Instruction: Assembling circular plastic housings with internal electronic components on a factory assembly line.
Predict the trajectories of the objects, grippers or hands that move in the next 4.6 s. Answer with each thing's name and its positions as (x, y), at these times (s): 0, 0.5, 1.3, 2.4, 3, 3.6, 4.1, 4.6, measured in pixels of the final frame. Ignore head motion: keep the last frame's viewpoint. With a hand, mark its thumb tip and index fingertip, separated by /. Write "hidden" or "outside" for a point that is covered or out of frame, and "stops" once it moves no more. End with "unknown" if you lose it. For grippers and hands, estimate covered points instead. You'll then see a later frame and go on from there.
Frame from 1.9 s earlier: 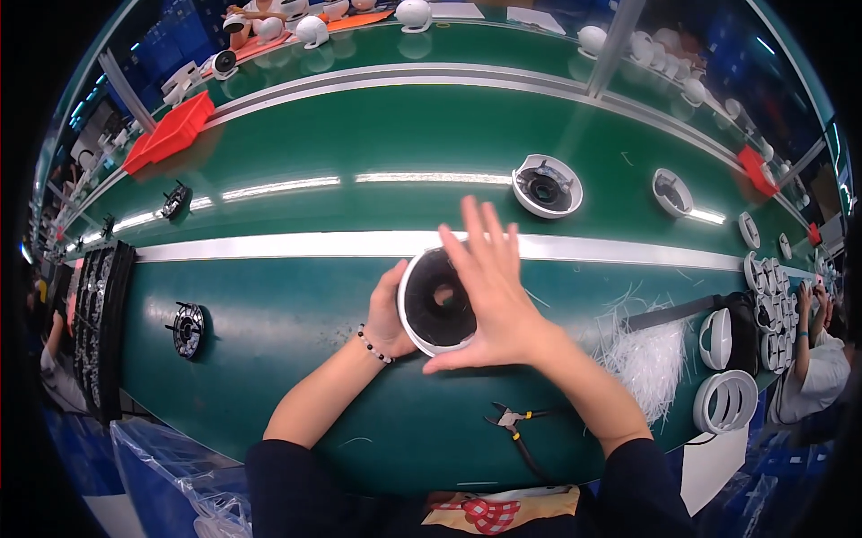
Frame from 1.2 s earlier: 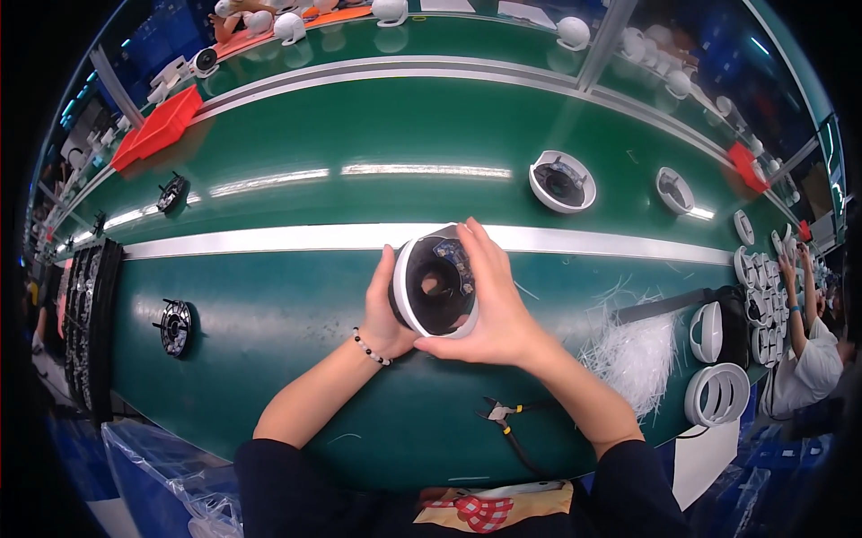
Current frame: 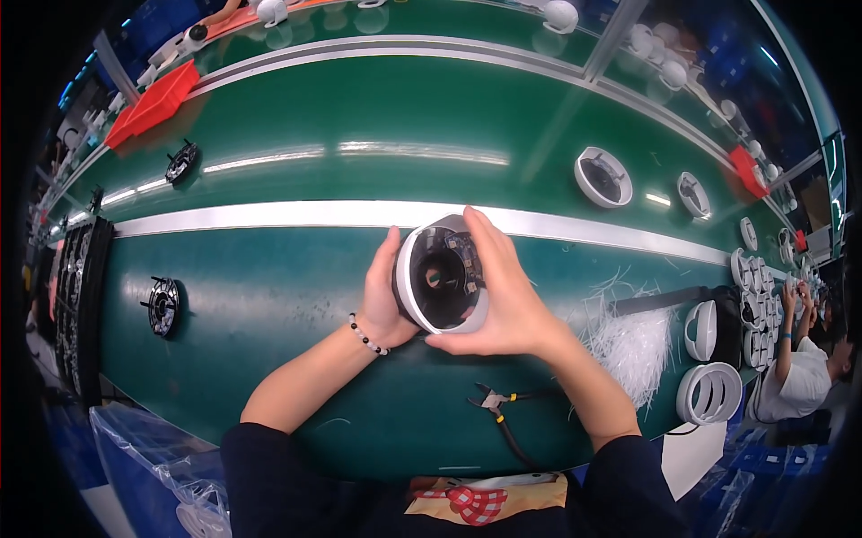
white housing ring: (442, 276) (426, 278) (446, 144) (660, 192) stops
black disc with circuit board: (439, 277) (427, 280) (445, 144) (661, 194) stops
white housing ring: (706, 330) (706, 330) (700, 316) (446, 321) (459, 290) (459, 250) (465, 257) (463, 262)
black disc with circuit board: (163, 307) (163, 307) (163, 307) (254, 265) (410, 197) (445, 258) (452, 261) (464, 266)
left hand: (396, 229)/(454, 230) (386, 225)/(449, 233) (376, 122)/(373, 118) (277, 232)/(270, 216) (391, 206)/(382, 178) (377, 211)/(446, 212) (400, 222)/(446, 216) (400, 224)/(450, 217)
right hand: (441, 340)/(470, 214) (427, 335)/(459, 215) (698, 296)/(710, 298) (483, 342)/(493, 268) (448, 316)/(468, 225) (429, 299)/(487, 180) (431, 308)/(495, 190) (439, 319)/(477, 193)

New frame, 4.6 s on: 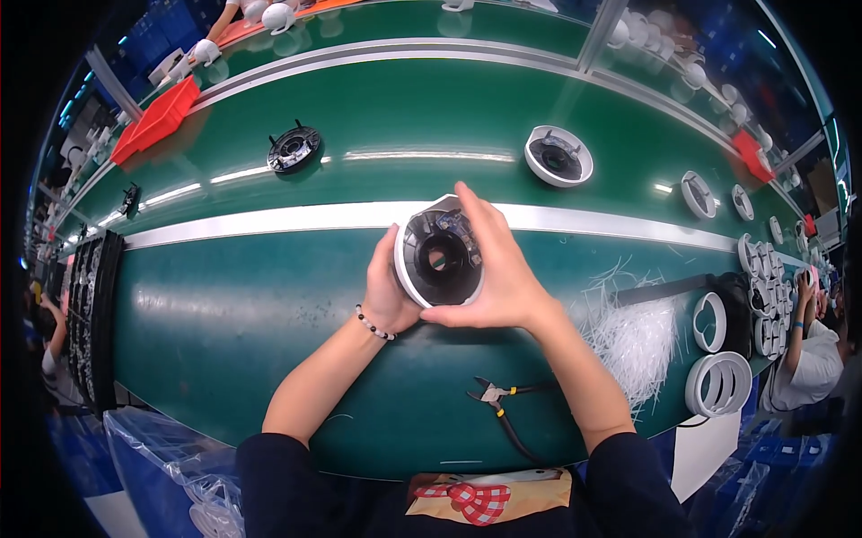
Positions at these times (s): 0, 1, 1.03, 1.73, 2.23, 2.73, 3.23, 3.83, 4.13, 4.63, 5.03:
white housing ring: (439, 253) (495, 270) (493, 271) (571, 260) (536, 156) stops
black disc with circuit board: (439, 257) (494, 270) (492, 271) (567, 254) (529, 156) stops
white housing ring: (708, 321) (708, 321) (708, 321) (708, 321) (708, 317) (726, 316) (471, 308) (485, 266) (474, 283) (492, 229) (461, 212)
black disc with circuit board: (294, 149) (294, 149) (294, 149) (294, 149) (294, 149) (450, 134) (401, 161) (327, 213) (315, 201) (388, 199) (416, 209)
left hand: (393, 223)/(443, 214) (434, 258)/(468, 240) (434, 259)/(467, 240) (471, 238)/(482, 227) (462, 125)/(471, 150) (432, 109)/(414, 112) (406, 169)/(390, 152) (380, 203)/(346, 179) (369, 211)/(328, 184) (408, 232)/(359, 187) (425, 244)/(383, 192)
right hand: (433, 313)/(464, 189) (439, 314)/(492, 205) (440, 316)/(491, 206) (569, 232)/(530, 242) (695, 277)/(710, 281) (725, 280)/(731, 290) (510, 351)/(515, 348) (500, 313)/(498, 296) (513, 323)/(511, 250) (477, 281)/(533, 196) (442, 260)/(515, 186)

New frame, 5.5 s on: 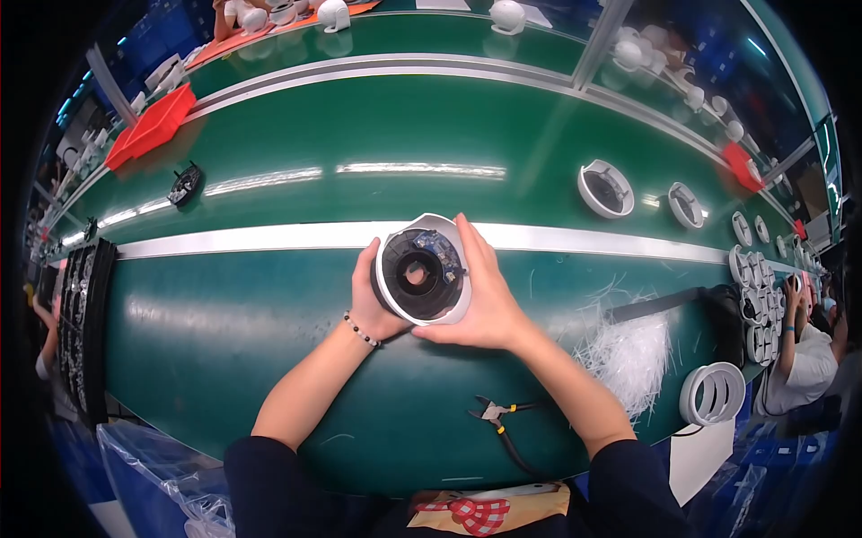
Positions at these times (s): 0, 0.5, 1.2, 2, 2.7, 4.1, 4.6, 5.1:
white housing ring: (423, 270) (425, 282) (418, 275) (354, 152) (512, 159) stops
black disc with circuit board: (419, 272) (426, 283) (417, 275) (350, 155) (510, 160) stops
white housing ring: hidden hidden (729, 385) (723, 386) (611, 286) (453, 283) (434, 285) (442, 278)
black disc with circuit board: (185, 184) (185, 184) (185, 184) (185, 184) (244, 173) (434, 297) (436, 288) (440, 288)
left hand: (375, 237)/(430, 234) (379, 239)/(440, 242) (386, 241)/(440, 238) (314, 140)/(328, 138) (228, 175)/(212, 178) (390, 244)/(448, 240) (376, 243)/(436, 242) (389, 251)/(436, 241)
right hand: (426, 328)/(470, 216) (431, 331)/(463, 230) (418, 333)/(483, 233) (734, 367)/(751, 350) (607, 331)/(597, 314) (441, 339)/(476, 216) (415, 333)/(474, 227) (416, 325)/(485, 228)

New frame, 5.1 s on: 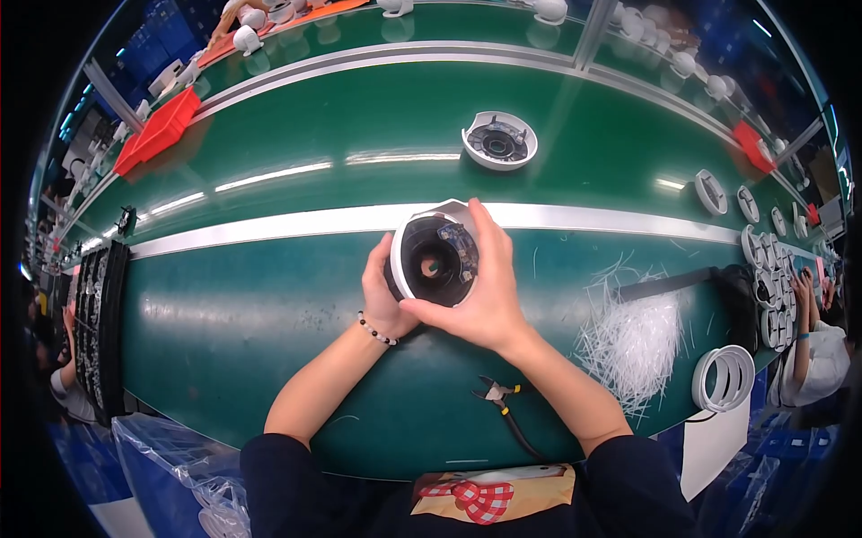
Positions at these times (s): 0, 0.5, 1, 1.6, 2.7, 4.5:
white housing ring: (435, 256) (431, 261) (364, 249) (411, 145) (520, 124) (520, 124)
black disc with circuit board: (431, 265) (425, 265) (371, 251) (410, 149) (520, 126) (520, 126)
short stack of white rings: (723, 378) (723, 378) (723, 378) (723, 378) (670, 188) (325, 281)
left hand: (387, 232)/(435, 221) (382, 233)/(430, 223) (365, 217)/(411, 214) (409, 126)/(436, 123) (295, 266)/(296, 232) (238, 457)/(185, 372)
right hand: (414, 305)/(481, 206) (415, 310)/(474, 203) (409, 307)/(448, 205) (606, 278)/(654, 229) (650, 262)/(668, 244) (558, 415)/(590, 326)

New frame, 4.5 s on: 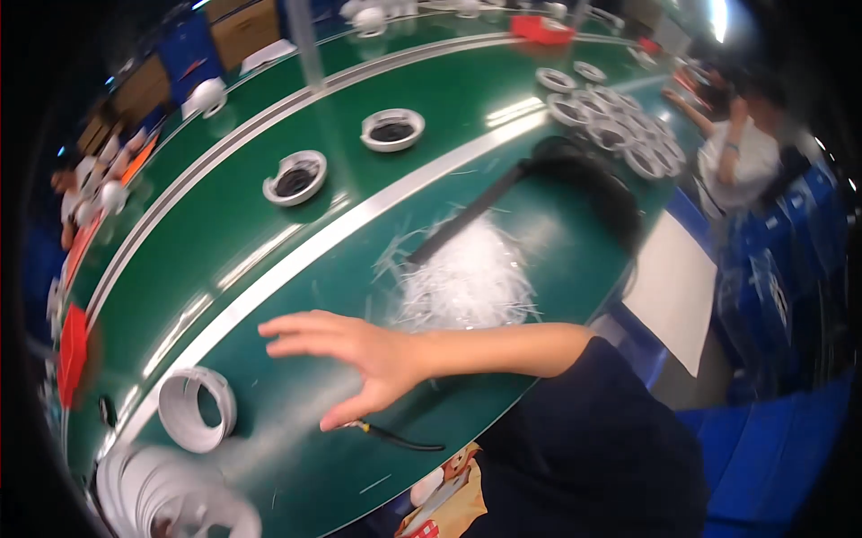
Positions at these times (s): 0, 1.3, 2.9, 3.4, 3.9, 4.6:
stack of white rings: (172, 498) (410, 149) hidden (470, 149) stops
stack of white rings: hidden hidden outside outside outside (492, 389)
left hand: outside/(138, 501) (379, 156)/(389, 147) outside outside outside (411, 454)/(443, 380)
right hand: (334, 425)/(274, 349) (623, 253)/(608, 245) unknown

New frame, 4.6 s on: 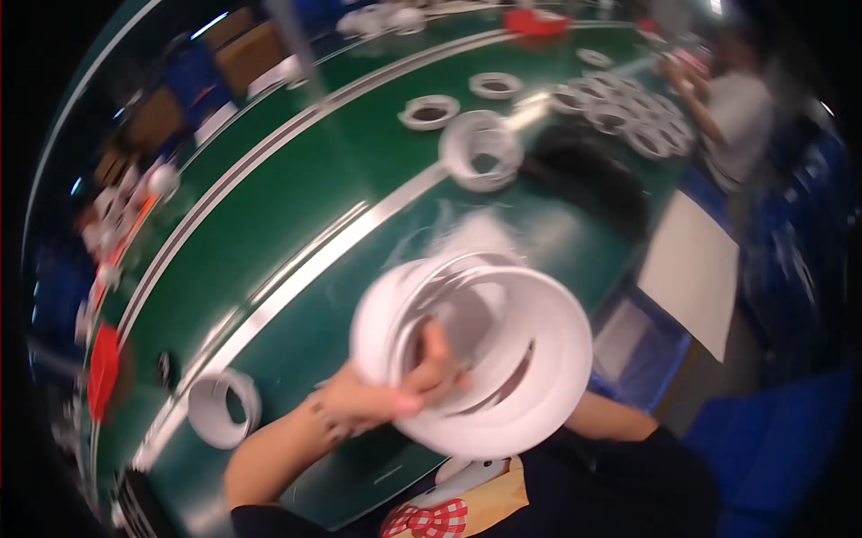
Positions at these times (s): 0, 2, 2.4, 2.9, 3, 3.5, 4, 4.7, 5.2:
stack of white rings: (471, 352) hidden hidden (549, 182) stops
stack of white rings: hidden outside outside (289, 495) (386, 423) (610, 261) (589, 235) stops
left hand: (406, 419)/(439, 352) outside outside outside/(276, 486) (379, 469)/(366, 384) (598, 252)/(591, 257) (490, 346)/(460, 283) outside outside
right hand: (565, 362)/(478, 310) (368, 521)/(314, 517) (371, 522)/(325, 518) (383, 396)/(344, 380) (460, 331)/(399, 331) (653, 279)/(639, 263) (632, 246)/(646, 226) (387, 499)/(330, 497) (371, 507)/(320, 506)

